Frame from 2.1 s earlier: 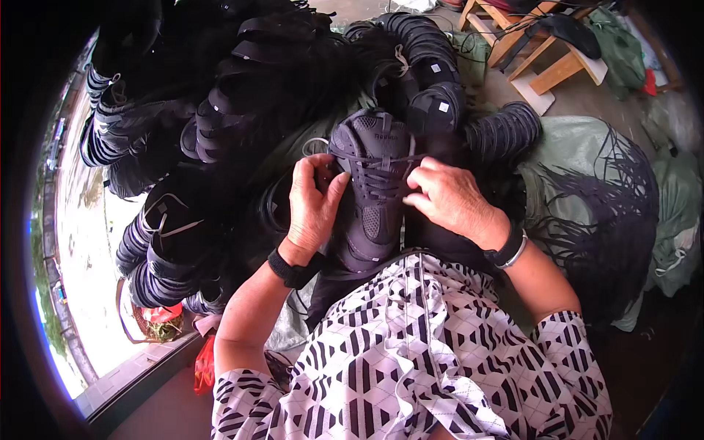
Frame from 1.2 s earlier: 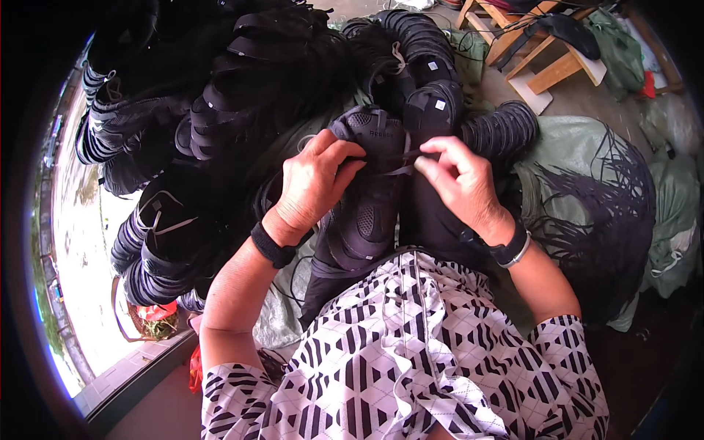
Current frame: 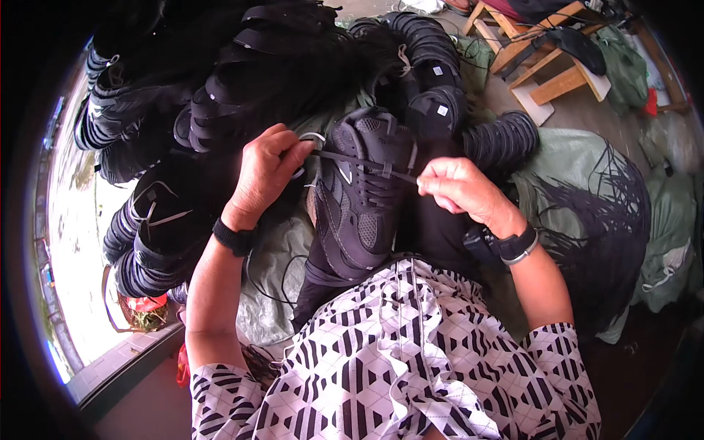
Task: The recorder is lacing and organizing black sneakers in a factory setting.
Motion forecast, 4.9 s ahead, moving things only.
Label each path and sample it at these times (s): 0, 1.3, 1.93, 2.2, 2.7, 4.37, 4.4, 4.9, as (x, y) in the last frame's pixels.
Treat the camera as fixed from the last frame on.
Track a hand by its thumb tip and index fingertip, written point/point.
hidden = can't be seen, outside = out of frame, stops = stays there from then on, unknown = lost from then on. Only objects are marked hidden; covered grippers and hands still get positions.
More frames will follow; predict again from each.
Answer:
flat black shoelace: (372, 167) (456, 172) (380, 167) (374, 169) (373, 170) (358, 185) stops
left hand: (312, 147)/(294, 155) (339, 136)/(350, 111) (309, 175)/(306, 141) (312, 173)/(320, 163) (326, 169)/(335, 173) (340, 169)/(344, 161) (339, 167)/(343, 161) (344, 169)/(333, 166)
right hand: (423, 182)/(425, 194) (594, 192)/(584, 204) (495, 152)/(495, 132) (419, 167)/(421, 169) (412, 164)/(417, 163) (417, 179)/(414, 170) (417, 177)/(415, 168) (416, 175)/(409, 169)

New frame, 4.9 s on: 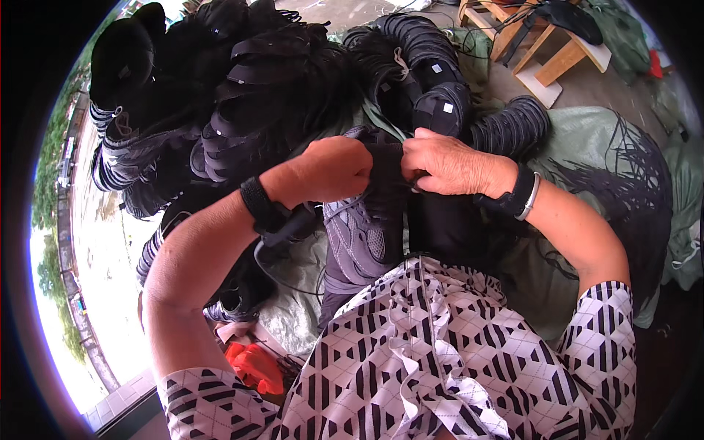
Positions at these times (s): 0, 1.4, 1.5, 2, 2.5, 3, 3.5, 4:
black mesh sneaker upper: (367, 207) (377, 220) (375, 209) (367, 214) (368, 212) (374, 208) (376, 200) (363, 218)
flat black shoelace: (366, 198) (419, 143) (464, 107) (376, 195) (378, 165) (433, 123) (485, 137) (505, 92)
left hand: (350, 185)/(340, 184) (393, 183)/(392, 171) (388, 174)/(396, 157) (364, 149)/(384, 131) (346, 151)/(362, 135) (363, 179)/(364, 172) (352, 175)/(352, 171) (384, 110)/(404, 131)

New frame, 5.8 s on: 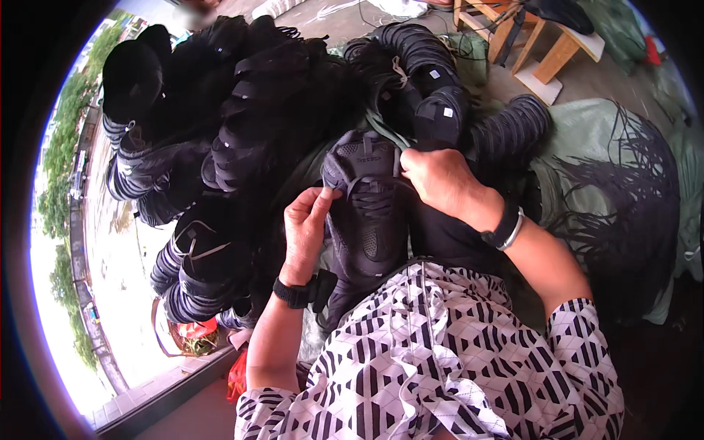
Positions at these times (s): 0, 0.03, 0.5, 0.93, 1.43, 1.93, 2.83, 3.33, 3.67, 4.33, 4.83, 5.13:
flat black shoelace: (370, 187) (369, 188) (372, 189) (372, 191) (371, 193) (406, 154) (395, 148) (370, 116) (385, 153) (373, 184) stops
left hand: (332, 190)/(339, 197) (332, 190)/(340, 197) (335, 183)/(343, 195) (345, 181)/(339, 179) (337, 188)/(345, 174) (335, 188)/(336, 176) (344, 200)/(338, 172) (384, 110)/(425, 125) (287, 122)/(304, 121) (246, 185)/(248, 166) (235, 189)/(236, 172) (331, 190)/(324, 178)
right hand: (408, 172)/(413, 171) (408, 172)/(412, 171) (414, 170)/(411, 167) (413, 166)/(407, 158) (410, 180)/(411, 173) outside/(415, 4) (468, 58)/(472, 61) outside/(398, 1) (499, 36)/(453, 37) (507, 132)/(498, 134) (461, 129)/(455, 131) (424, 154)/(415, 137)

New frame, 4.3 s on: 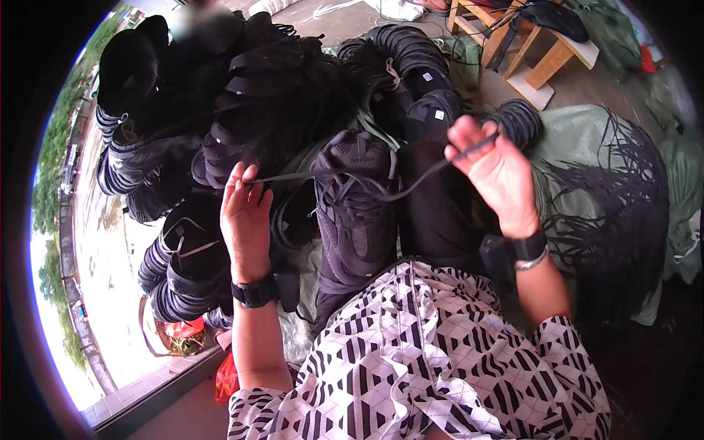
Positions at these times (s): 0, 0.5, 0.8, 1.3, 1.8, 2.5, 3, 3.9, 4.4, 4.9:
black mesh sneaker upper: (356, 206) (356, 206) (356, 206) (356, 206) (356, 206) (355, 201) (354, 204) (344, 203) (340, 207) (336, 207)
flat black shoelace: (363, 184) (353, 178) (359, 180) (362, 187) (355, 185) (357, 189) (359, 188) (360, 187) (352, 187) (349, 191)
left hand: (236, 183)/(239, 164) (225, 188)/(226, 171) (321, 190)/(314, 178) (312, 201)/(312, 193) (199, 171)/(197, 147) (304, 186)/(314, 187) (307, 175)/(317, 177) (326, 182)/(332, 195) (331, 175)/(325, 178) (331, 170)/(333, 191)
right hand: (497, 134)/(488, 136) (452, 131)/(445, 133) (414, 155)/(405, 139) (409, 168)/(404, 165) (404, 163)/(405, 165) (399, 164)/(402, 162) (400, 168)/(397, 161) (370, 133)/(373, 130) (354, 170)/(344, 164) (360, 155)/(363, 150)

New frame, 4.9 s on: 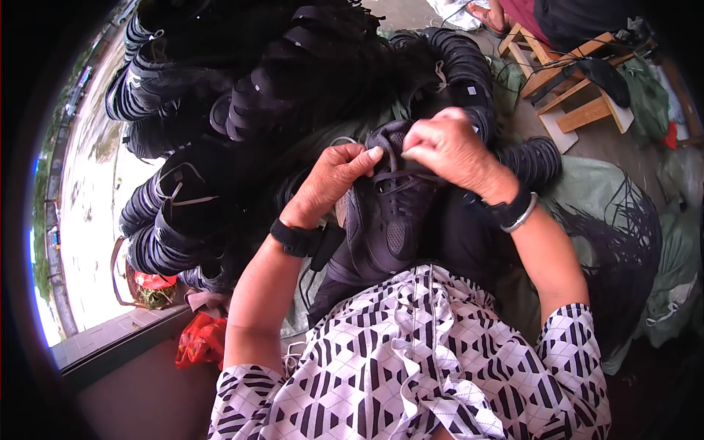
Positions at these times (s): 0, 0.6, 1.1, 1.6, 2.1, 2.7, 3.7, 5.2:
black mesh sneaker upper: (391, 196) (394, 194) (421, 189) (413, 190) (406, 189) (366, 192) (331, 183) hidden
flat black shoelace: (396, 181) (405, 178) (405, 178) (405, 178) (405, 178) (351, 202) hidden hidden
nested stack of black sneaker uppers: hidden hidden hidden hidden hidden hidden (511, 162) (407, 200)
left hand: (380, 153)/(372, 175) (365, 146)/(371, 166) (403, 129)/(404, 125) (400, 133)/(404, 125) (391, 125)/(402, 114) (314, 128)/(341, 115) (278, 146)/(295, 130) (413, 181)/(400, 122)
right hand: (412, 148)/(416, 143) (488, 194)/(457, 192) (564, 384)/(542, 397) (536, 365)/(501, 372) (577, 318)/(556, 308) (431, 133)/(414, 118) (500, 136)/(494, 113) (448, 185)/(445, 149)

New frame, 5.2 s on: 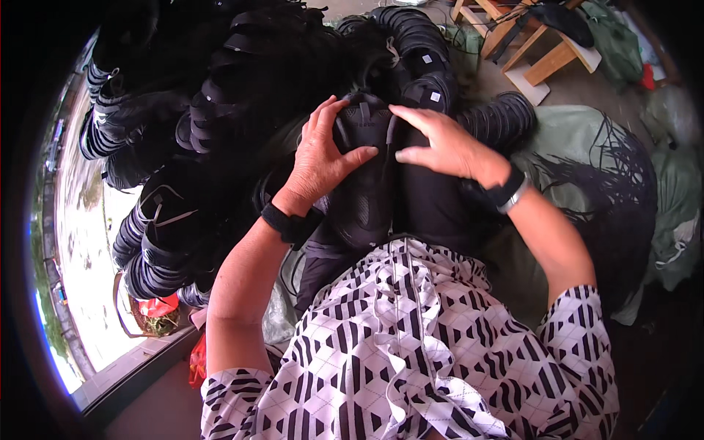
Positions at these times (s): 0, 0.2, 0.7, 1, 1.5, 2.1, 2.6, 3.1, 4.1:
nested stack of black sneaker uppers: (363, 174) (360, 178) (352, 162) (352, 162) (352, 162) (352, 162) (352, 162) (354, 169) (363, 171)
flat black shoelace: hidden hidden (430, 224) (432, 184) (436, 185) (439, 185) (375, 198) (396, 215) (383, 185)
left hand: (368, 155)/(343, 101) (370, 153)/(338, 105) (431, 250)/(432, 229) (371, 194)/(375, 227) (268, 196)/(281, 192) (352, 211)/(352, 223) (394, 213)/(385, 209) (361, 270)/(377, 257) (356, 171)/(327, 130)
right hand: (404, 151)/(394, 117) (435, 237)/(436, 232) (431, 222)/(432, 213) (521, 144)/(514, 125) (556, 138)/(551, 129) (536, 159)/(531, 151) (382, 198)/(366, 172) (420, 193)/(412, 190) (384, 176)/(386, 174)

